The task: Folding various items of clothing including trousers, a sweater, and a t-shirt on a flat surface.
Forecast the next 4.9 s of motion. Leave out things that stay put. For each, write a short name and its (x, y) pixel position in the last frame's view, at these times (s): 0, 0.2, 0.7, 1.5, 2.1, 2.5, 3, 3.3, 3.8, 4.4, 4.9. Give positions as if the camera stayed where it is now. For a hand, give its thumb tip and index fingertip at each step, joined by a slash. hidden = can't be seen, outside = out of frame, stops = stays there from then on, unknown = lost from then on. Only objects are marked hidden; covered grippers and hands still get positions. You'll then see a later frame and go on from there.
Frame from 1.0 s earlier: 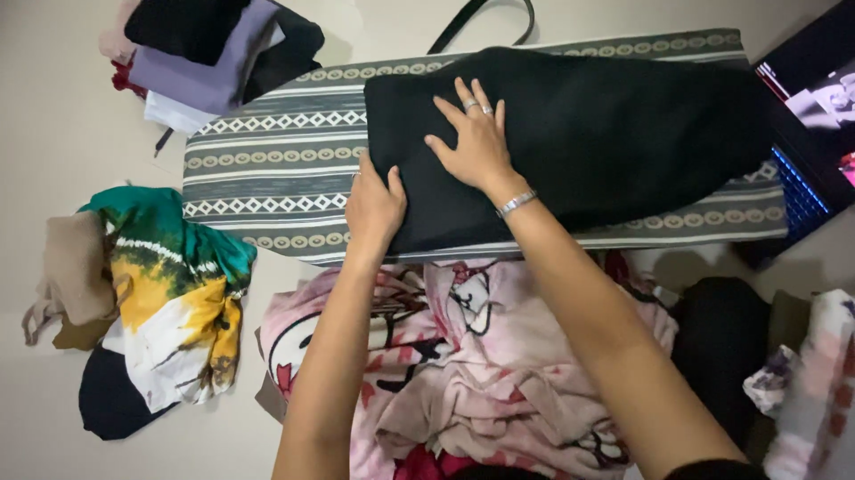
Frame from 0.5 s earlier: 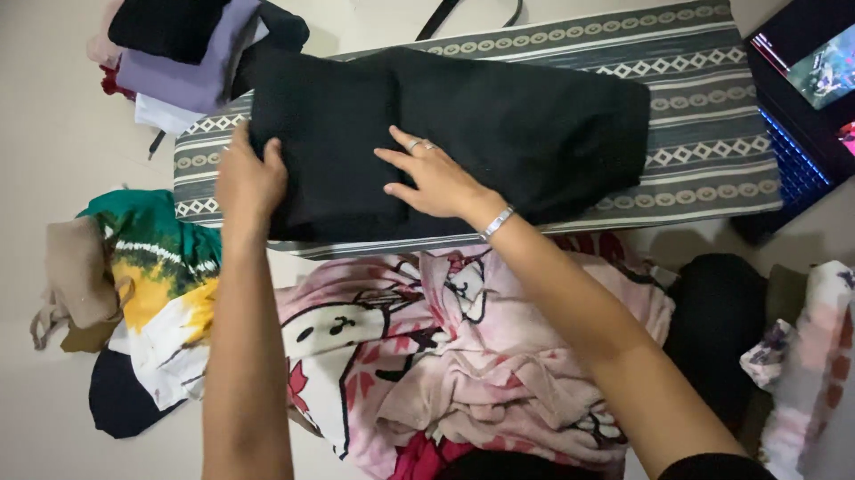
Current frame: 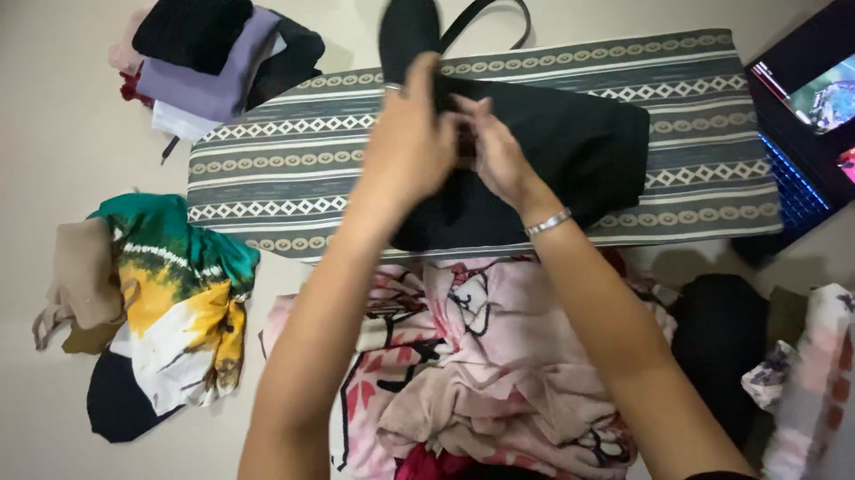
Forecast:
black trousers: (508, 144) (504, 138) (516, 139) (539, 138) (567, 148) (566, 140) (557, 149) (564, 156) (575, 213) (758, 335) outside
left hand: (448, 115)/(423, 49) (533, 138)/(523, 74) (520, 183)/(502, 124) (489, 124)/(472, 92) (507, 147)/(486, 119) (569, 156)/(568, 107) (543, 157)/(541, 119) (520, 176)/(484, 142) (532, 231)/(513, 204) (669, 324)/(669, 255) outside
right hand: (479, 108)/(451, 102) (551, 85)/(502, 96) (531, 162)/(570, 114) (581, 136)/(614, 89) (625, 153)/(669, 105) (572, 126)/(602, 80) (590, 145)/(626, 101) (612, 169)/(675, 151) (644, 230)/(667, 213) (835, 422)/outside outside

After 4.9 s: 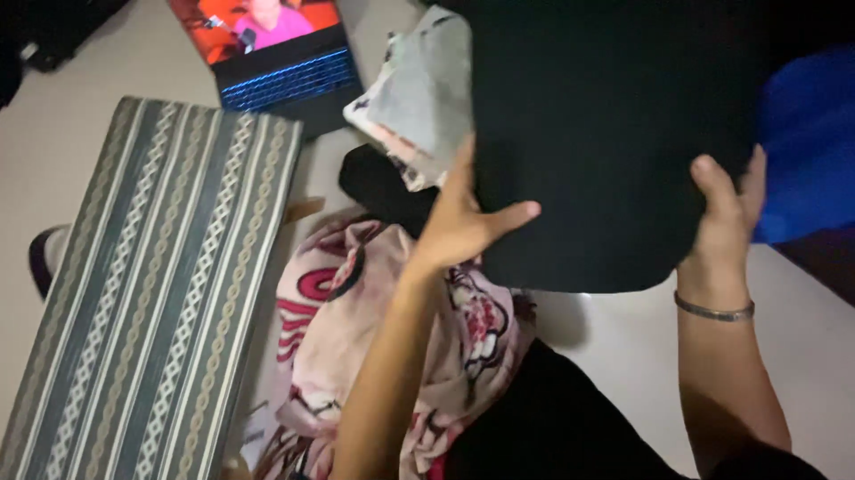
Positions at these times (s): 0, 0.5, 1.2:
black trousers: (612, 133) (703, 116) (595, 134)
left hand: (529, 207)/(483, 127) (593, 159)/(605, 87) (541, 217)/(556, 170)
right hand: (684, 174)/(745, 140) (713, 175)/(774, 179) (620, 162)/(668, 162)

